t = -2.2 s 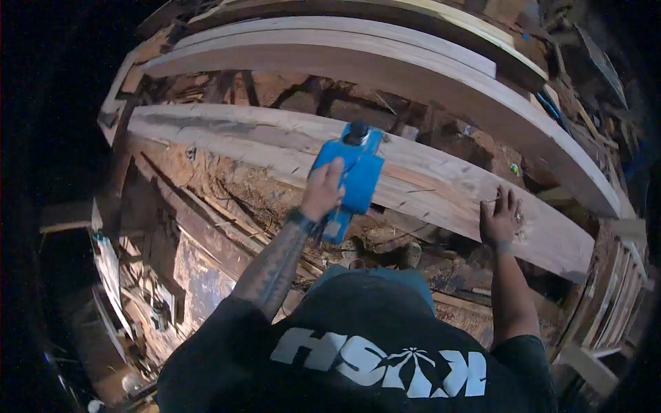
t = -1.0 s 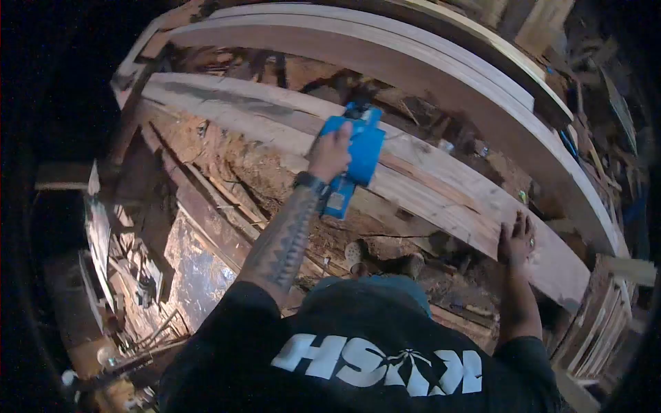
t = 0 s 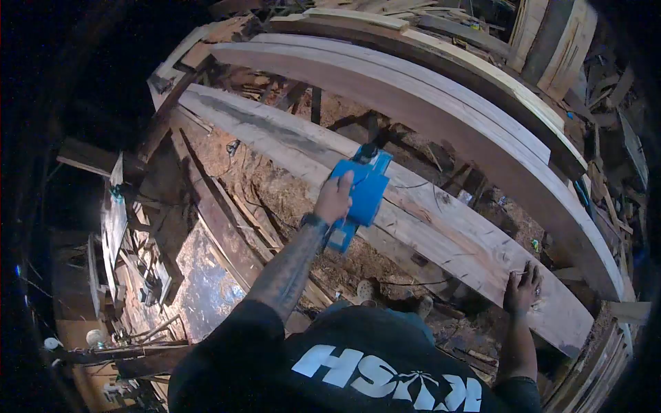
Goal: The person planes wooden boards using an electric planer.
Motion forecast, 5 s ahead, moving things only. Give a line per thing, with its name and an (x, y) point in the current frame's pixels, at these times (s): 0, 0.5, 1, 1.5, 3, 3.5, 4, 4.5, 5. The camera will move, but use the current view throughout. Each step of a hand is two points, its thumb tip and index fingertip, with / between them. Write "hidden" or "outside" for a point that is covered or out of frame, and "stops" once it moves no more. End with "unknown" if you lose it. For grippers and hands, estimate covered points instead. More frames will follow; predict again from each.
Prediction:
blue electric planer: (358, 192) (359, 202) (366, 210) (370, 217) (394, 212) (403, 213) (409, 219) (414, 223) (418, 225)
left hand: (349, 173)/(350, 190) (349, 179)/(350, 197) (351, 183)/(356, 204) (365, 198)/(365, 217) (385, 187)/(385, 209) (399, 190)/(397, 212) (405, 196)/(401, 218) (412, 201)/(410, 222) (418, 206)/(412, 224)

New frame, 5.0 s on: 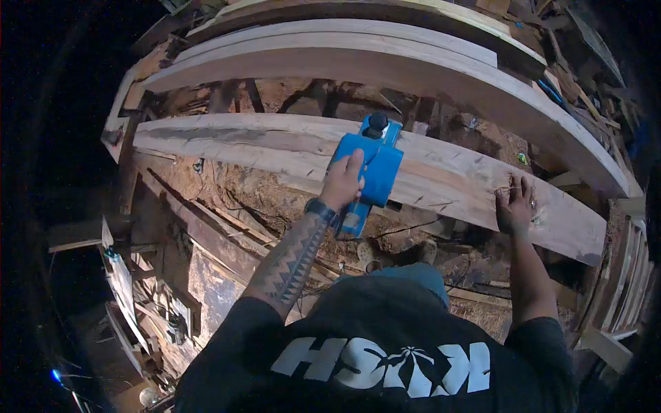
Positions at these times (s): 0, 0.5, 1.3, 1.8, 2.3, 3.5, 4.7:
blue electric planer: (367, 170) (337, 157) (313, 170) (303, 171) (306, 156) (374, 167) (378, 162)
left hand: (357, 152)/(361, 172) (318, 137)/(327, 158) (289, 149)/(300, 170) (278, 152)/(291, 171) (288, 132)/(301, 150) (362, 186)/(377, 186) (372, 128)/(363, 133)
right hand: (499, 191)/(515, 174) (500, 192)/(517, 175) (500, 193)/(517, 174) (500, 192)/(516, 175) (500, 192)/(516, 173) (385, 166)/(391, 162) (394, 157)/(400, 157)

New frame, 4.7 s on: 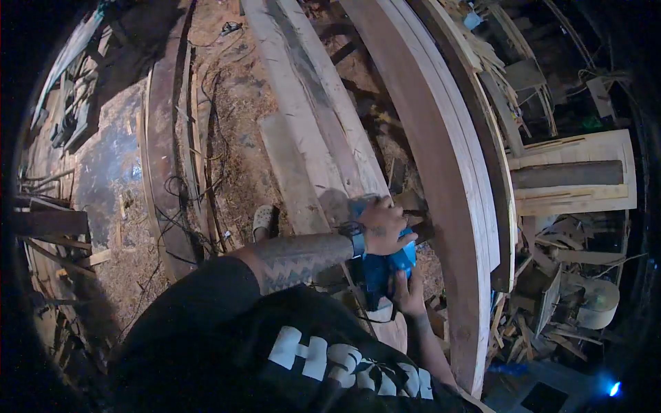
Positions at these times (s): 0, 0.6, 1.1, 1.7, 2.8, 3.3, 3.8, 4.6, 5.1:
blue electric planer: (381, 253) (342, 129) (321, 96) (381, 249) (328, 108) (392, 270) (335, 115) (332, 105) (393, 283)
left hand: (408, 233)/(396, 222) (289, 118)/(284, 115) (290, 111)/(282, 108) (391, 220)/(390, 206) (243, 209)/(238, 214) (250, 243)/(243, 245) (259, 197)/(254, 202) (241, 165)/(246, 173) (276, 111)/(286, 118)
right hand: (398, 267)/(395, 265) (351, 116)/(354, 127) (329, 75)/(332, 89) (392, 262)/(391, 258) (337, 92)/(339, 102) (405, 289)/(406, 277) (341, 102)/(343, 114) (338, 89)/(341, 100) (410, 312)/(412, 295)

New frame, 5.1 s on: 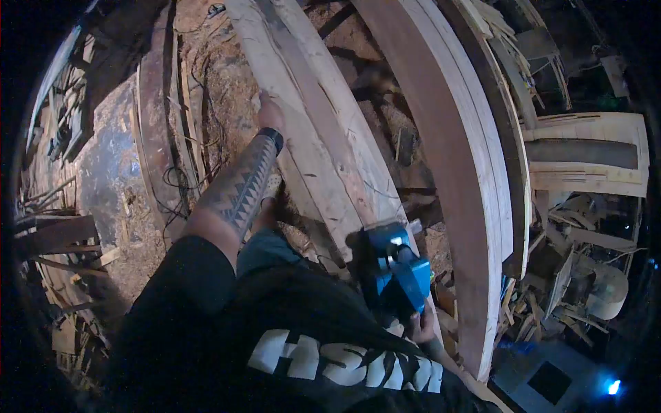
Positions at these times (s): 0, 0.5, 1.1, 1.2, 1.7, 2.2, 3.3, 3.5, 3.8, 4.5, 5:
blue electric planer: (396, 277) (321, 109) (278, 33) (275, 25) outside (331, 136) (271, 24) (266, 6) (297, 68) (372, 206) (305, 70)
left hand: (259, 93)/(274, 98) (240, 140)/(262, 143) (221, 213)/(223, 217) (228, 203)/(230, 207) (202, 212)/(208, 224) (235, 191)/(237, 197) (223, 191)/(226, 200) (213, 206)/(216, 215) (210, 164)/(208, 167) (381, 177)/(383, 161) (212, 186)/(207, 188)
right hand: (412, 309)/(416, 289) (332, 98)/(334, 109) (283, 6)/(291, 23) outside/(289, 12) outside (350, 141)/(352, 142) outside/(279, 10) outside (304, 52)/(310, 63) (389, 222)/(389, 216) (317, 51)/(318, 67)

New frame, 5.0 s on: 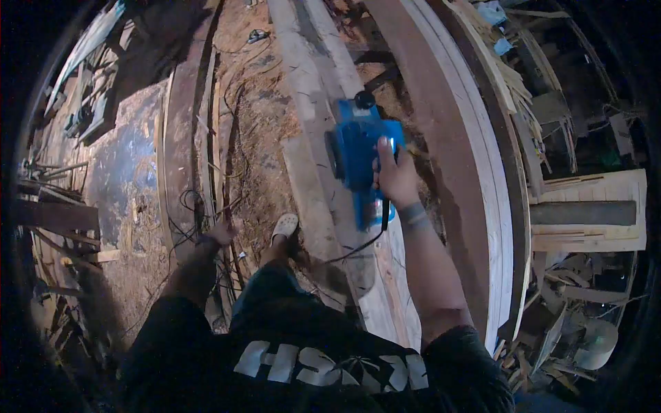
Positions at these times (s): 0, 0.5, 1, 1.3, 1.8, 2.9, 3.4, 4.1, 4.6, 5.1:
blue electric planer: (367, 154) (338, 100) (326, 54) (370, 180) (401, 289) (346, 110) (331, 73) (345, 106) (404, 332) (392, 224)
left hand: (239, 228)/(231, 228) (244, 256)/(246, 253) (233, 250)/(232, 249) (246, 222)/(242, 226) (279, 266)/(275, 263) (252, 258)/(253, 258) (252, 249)/(251, 249) (251, 185)/(247, 184) (408, 312)/(409, 303) (355, 162)/(341, 155)
right hand: (382, 140)/(378, 152) (352, 72)/(352, 90) (331, 28)/(336, 41) (387, 178)/(385, 180) (416, 312)/(415, 303) (357, 84)/(357, 102) (338, 44)/(342, 59) (355, 85)/(357, 99) (411, 350)/(416, 335) (404, 224)/(400, 227)

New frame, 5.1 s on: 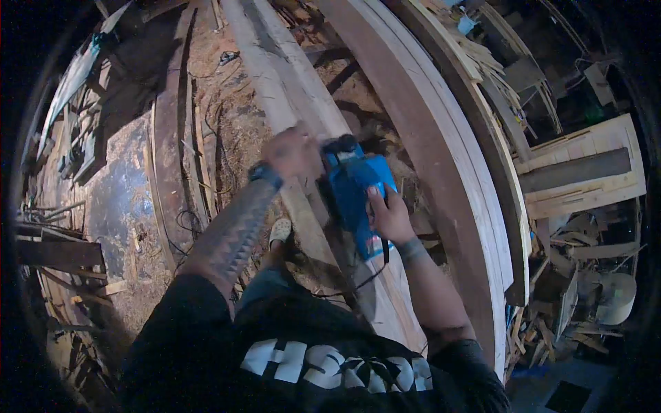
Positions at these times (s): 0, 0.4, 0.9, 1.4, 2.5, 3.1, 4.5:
blue electric planer: (360, 193) (321, 123) (292, 76) (327, 132) (326, 125) (296, 79) (345, 191)
left hand: (317, 144)/(305, 141) (244, 259)/(240, 259) (250, 234)/(248, 238) (244, 240)/(242, 241) (256, 255)/(257, 253) (244, 254)/(246, 251) (253, 258)/(253, 258)
right hand: (371, 190)/(370, 196) (327, 102)/(331, 116) (297, 49)/(302, 64) (335, 119)/(339, 125) (332, 107)/(335, 119) (300, 52)/(306, 69) (358, 188)/(359, 194)

